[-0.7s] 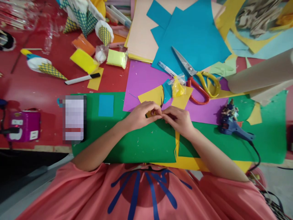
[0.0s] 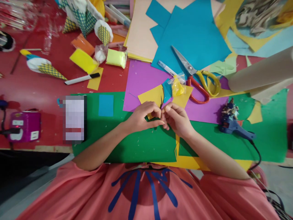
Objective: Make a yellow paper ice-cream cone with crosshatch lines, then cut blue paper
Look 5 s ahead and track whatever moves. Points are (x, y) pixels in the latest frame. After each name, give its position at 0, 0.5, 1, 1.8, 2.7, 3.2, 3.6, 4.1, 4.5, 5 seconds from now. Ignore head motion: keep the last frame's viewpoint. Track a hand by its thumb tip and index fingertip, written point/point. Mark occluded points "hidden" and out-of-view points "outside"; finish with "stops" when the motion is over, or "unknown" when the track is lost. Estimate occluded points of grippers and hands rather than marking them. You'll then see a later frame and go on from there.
yellow fan-shaped paper piece: (152, 97) (151, 101) (153, 101) (144, 89) (146, 89) (159, 100) (160, 105) (157, 103) stops
white marker with blue end: (170, 71) (169, 71) (170, 56) (185, 108) (185, 79) (202, 88) (193, 99) (166, 109) (162, 113) (163, 112)
small clear bag of yellow clay: (177, 87) (177, 87) (177, 87) (182, 103) (132, 69) (133, 80) stops
small blue paper scrap: (167, 90) (167, 90) (167, 90) (167, 90) (163, 91) (171, 77) stops
yellow rectangular paper scrap: (182, 97) (182, 97) (182, 97) (182, 97) (177, 101) (189, 86) (188, 91) stops
left hand: (165, 122)/(157, 118) (125, 81)/(126, 91) (151, 108)/(148, 91) (136, 89)/(142, 82) (134, 94)/(140, 84) (150, 108)/(159, 101) (158, 118)/(164, 107) (160, 113)/(163, 110) stops
right hand: (166, 107)/(164, 113) (176, 68)/(175, 69) (175, 62)/(175, 64) (177, 112)/(185, 99) (173, 81)/(167, 87) (192, 84)/(180, 89) (183, 96)/(180, 107) (166, 113)/(162, 106) (162, 116)/(163, 117) (161, 115)/(166, 117)

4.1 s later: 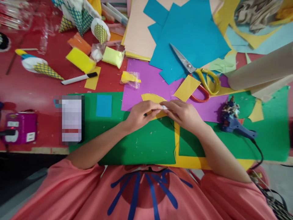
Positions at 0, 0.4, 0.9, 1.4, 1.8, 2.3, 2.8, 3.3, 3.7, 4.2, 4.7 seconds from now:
yellow fan-shaped paper piece: (154, 100) (154, 100) (154, 100) (154, 100) (154, 100) (154, 100) (154, 100) (161, 111) (162, 111) (160, 114) (156, 114)
white marker with blue end: (165, 108) (161, 112) (162, 111) (161, 111) (163, 112) (164, 117) (175, 99) (203, 101) (189, 104) (181, 116) (190, 113)
left hand: (159, 112)/(162, 109) (160, 114)/(161, 110) (159, 113)/(161, 110) (151, 108)/(153, 107) (155, 114)/(160, 106) (157, 120)/(162, 113) (142, 96)/(145, 81) (154, 116)/(163, 111) (161, 127)/(164, 118) (158, 120)/(160, 109) (153, 122)/(163, 118)
right hand: (165, 112)/(161, 105) (161, 115)/(163, 116) (160, 114)/(166, 116) (160, 115)/(163, 111) (163, 115)/(163, 112) (158, 123)/(168, 117) (173, 103)/(172, 99) (193, 97)/(191, 96) (193, 95)/(173, 89) (179, 120)/(167, 94) (198, 108)/(176, 96)

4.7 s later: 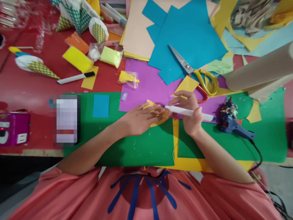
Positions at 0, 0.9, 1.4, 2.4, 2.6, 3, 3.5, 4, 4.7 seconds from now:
yellow fan-shaped paper piece: (155, 114) (154, 114) (154, 114) (154, 114) (153, 110) stops
white marker with blue end: (189, 113) (182, 103) (181, 102) (181, 103) (184, 101) (179, 102) (179, 103) (182, 104) (179, 106)
left hand: (151, 122)/(161, 119) (153, 122)/(160, 110) (154, 121)/(160, 110) (153, 121)/(160, 110) (152, 117)/(160, 105) (153, 115)/(160, 103) stops
right hand: (197, 108)/(175, 95) (171, 97)/(172, 102) (169, 97)/(171, 102) (169, 100)/(172, 106) (173, 96)/(174, 102) (167, 99)/(168, 102) (167, 100)/(169, 104) (171, 99)/(172, 105) (166, 103)/(169, 107)

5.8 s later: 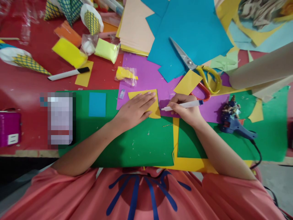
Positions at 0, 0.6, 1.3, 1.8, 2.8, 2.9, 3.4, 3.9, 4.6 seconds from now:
yellow fan-shaped paper piece: (152, 106) (151, 104) (151, 104) (151, 104) (156, 116) (156, 116) (156, 116) (156, 116) (155, 111)
white marker with blue end: (183, 106) (179, 107) (180, 108) (180, 110) (187, 102) (186, 102) (183, 103) (187, 101) (182, 102)
left hand: (151, 111)/(157, 99) (150, 110)/(156, 97) (150, 110)/(157, 97) (150, 110)/(156, 97) (155, 123)/(162, 112) (155, 123)/(162, 112) (155, 123)/(161, 112) (155, 121)/(161, 111) (153, 117)/(159, 105)
right hand: (169, 104)/(172, 109) (167, 104)/(170, 109) (167, 106)/(172, 111) (166, 109)/(174, 115) (172, 95)/(175, 100) (171, 96)/(175, 103) (169, 98)/(175, 104) (173, 95)/(176, 101) (169, 98)/(166, 99)

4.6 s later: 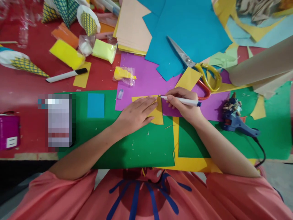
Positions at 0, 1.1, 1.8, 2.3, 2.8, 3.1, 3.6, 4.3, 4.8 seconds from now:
yellow fan-shaped paper piece: (154, 111) (154, 110) (155, 110) (155, 110) (154, 105) (154, 105) (154, 105) (152, 101) (153, 100)
left hand: (153, 116)/(158, 104) (150, 114)/(158, 103) (151, 114)/(158, 102) (150, 114)/(158, 102) (151, 113)/(157, 100) (151, 113)/(157, 99) (151, 113)/(156, 100) (150, 111)/(154, 99) (149, 110)/(156, 100)
right hand: (167, 97)/(165, 97) (168, 94)/(167, 98) (167, 95)/(168, 100) (172, 94)/(172, 100) (168, 96)/(167, 100) (167, 96)/(167, 100) (167, 98)/(169, 104) (167, 97)/(167, 102) (165, 98)/(166, 102)

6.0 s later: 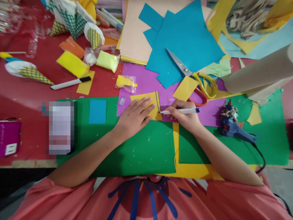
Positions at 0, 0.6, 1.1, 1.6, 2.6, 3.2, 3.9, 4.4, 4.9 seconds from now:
yellow fan-shaped paper piece: (153, 106) (153, 106) (153, 106) (156, 113) stops
white marker with blue end: (180, 111) (179, 113) (179, 114) (185, 105) (176, 94) (176, 97) (176, 101) (176, 104) (177, 107)
left hand: (150, 117)/(155, 106) (150, 117)/(155, 106) (151, 117)/(155, 106) (152, 120)/(158, 112) (152, 120)/(159, 112) (152, 120)/(157, 110) (152, 120)/(156, 109) stops
right hand: (168, 108)/(171, 115) (166, 110)/(172, 117) (167, 113)/(173, 120) (173, 101)/(167, 100) (163, 94)/(165, 99) (163, 96)/(166, 102) (163, 99)/(167, 106) (163, 102)/(168, 108) (165, 106)/(166, 112)

